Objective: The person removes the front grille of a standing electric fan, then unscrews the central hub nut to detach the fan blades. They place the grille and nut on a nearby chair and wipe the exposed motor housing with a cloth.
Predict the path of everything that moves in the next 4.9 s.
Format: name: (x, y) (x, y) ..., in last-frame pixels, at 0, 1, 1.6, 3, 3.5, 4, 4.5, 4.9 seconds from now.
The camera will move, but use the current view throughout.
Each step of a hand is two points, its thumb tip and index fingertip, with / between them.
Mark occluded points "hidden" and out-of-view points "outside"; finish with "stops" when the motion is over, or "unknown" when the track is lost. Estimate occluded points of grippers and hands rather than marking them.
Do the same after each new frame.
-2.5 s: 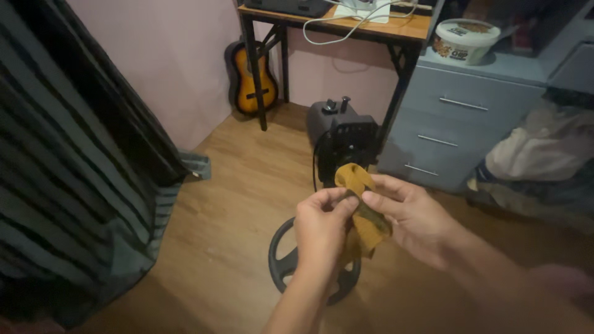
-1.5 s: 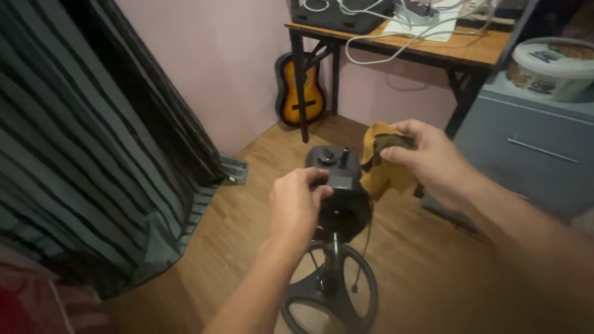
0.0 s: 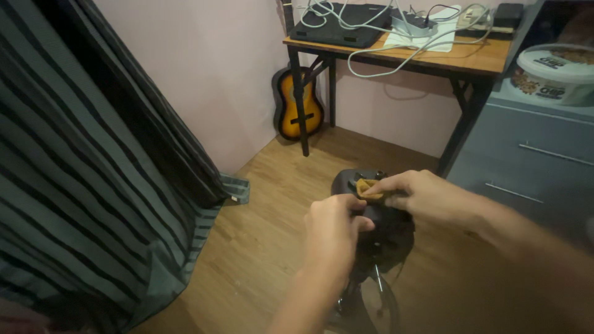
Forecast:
yellow and olive cloth: (371, 190) (380, 182) (381, 181) (341, 184) (335, 196) (332, 200) (358, 177) (397, 176)
left hand: (366, 225)/(359, 202) (352, 221)/(360, 207) (356, 215)/(360, 204) (371, 226)/(378, 211) (367, 228)/(381, 212) (364, 225)/(379, 212) (356, 227)/(375, 209) (362, 229)/(376, 210)
right hand: (384, 206)/(365, 193) (385, 184)/(373, 175) (394, 188)/(378, 179) (362, 191)/(342, 187) (363, 193)/(341, 196) (353, 199)/(337, 200) (367, 179)/(363, 168) (405, 173)/(392, 168)

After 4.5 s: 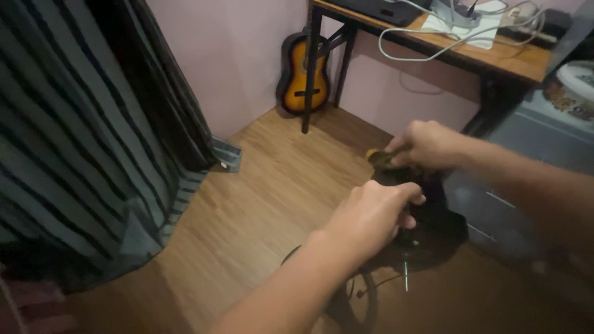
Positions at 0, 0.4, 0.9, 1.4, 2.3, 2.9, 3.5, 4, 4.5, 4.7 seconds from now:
yellow and olive cloth: (385, 161) (425, 165) (446, 188) (419, 182) (424, 167) (437, 185) (436, 188) (430, 198) (442, 207) (458, 217)
left hand: (395, 214)/(419, 197) (400, 216)/(419, 198) (407, 210)/(409, 186) (402, 195)/(388, 184) (404, 199)/(396, 184) (418, 206)/(408, 190) (399, 204)/(390, 180) (392, 214)/(385, 184) (404, 217)/(398, 201) (417, 227)/(411, 210)
right hand: (397, 163)/(392, 152) (435, 164)/(420, 156) (454, 187)/(441, 172) (436, 193)/(419, 179) (447, 186)/(440, 165) (459, 208)/(453, 187) (448, 209)/(439, 188) (428, 231)/(427, 191) (437, 237)/(440, 194) (451, 247)/(456, 206)

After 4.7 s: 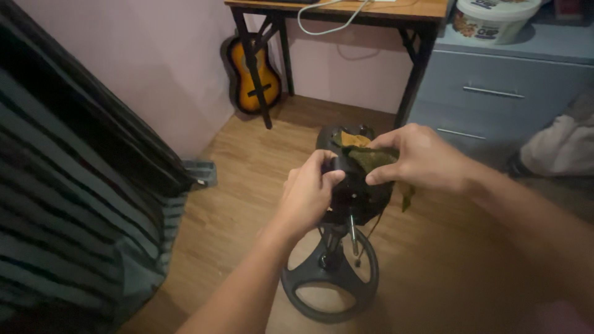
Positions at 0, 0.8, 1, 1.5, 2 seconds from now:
yellow and olive cloth: (369, 156) (475, 210) (504, 239) (569, 304) (533, 265)
left hand: (338, 174)/(334, 162) (436, 232)/(424, 213) (467, 265)/(450, 241) (519, 326)/(497, 288) (487, 283)/(465, 253)
right hand: (367, 182)/(370, 148) (476, 250)/(467, 204) (505, 283)/(494, 229) outside/(545, 290) (543, 317)/(527, 260)

